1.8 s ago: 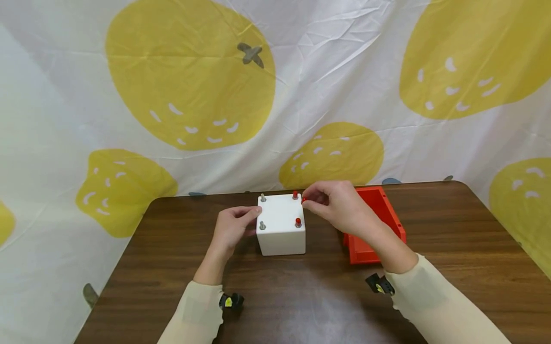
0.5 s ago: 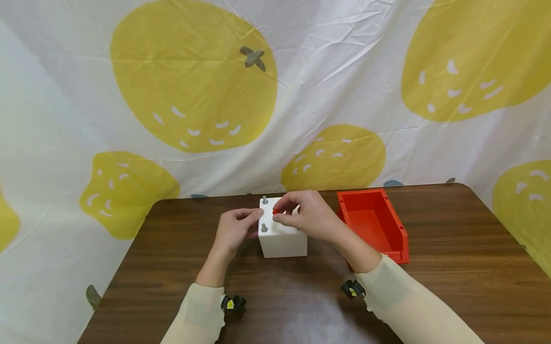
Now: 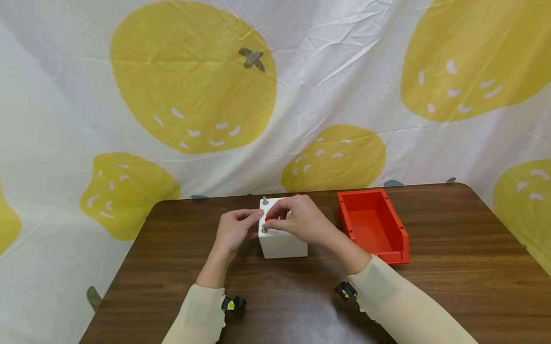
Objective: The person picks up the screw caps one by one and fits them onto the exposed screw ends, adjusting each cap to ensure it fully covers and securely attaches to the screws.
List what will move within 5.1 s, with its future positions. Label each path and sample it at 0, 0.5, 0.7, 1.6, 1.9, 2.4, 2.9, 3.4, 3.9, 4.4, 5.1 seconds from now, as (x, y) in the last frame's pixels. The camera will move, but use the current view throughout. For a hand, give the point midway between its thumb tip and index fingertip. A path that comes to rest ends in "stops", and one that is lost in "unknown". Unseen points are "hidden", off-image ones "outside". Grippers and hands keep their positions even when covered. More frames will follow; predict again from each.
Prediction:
right hand: (270, 221) (268, 221) (266, 220) (266, 224) (267, 225) (269, 226) (279, 218) (306, 208) (331, 202) (351, 205) (350, 221)

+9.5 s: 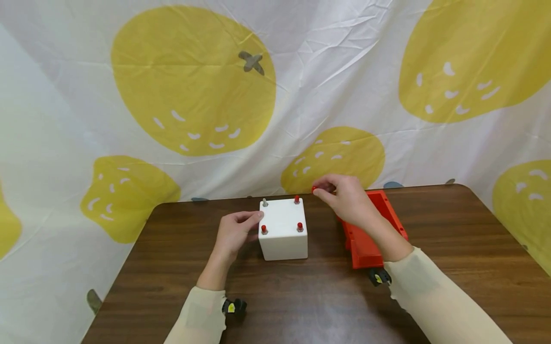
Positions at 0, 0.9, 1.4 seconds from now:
small red screw cap: (314, 188) (295, 188) (282, 189)
right hand: (315, 190) (296, 190) (283, 191)

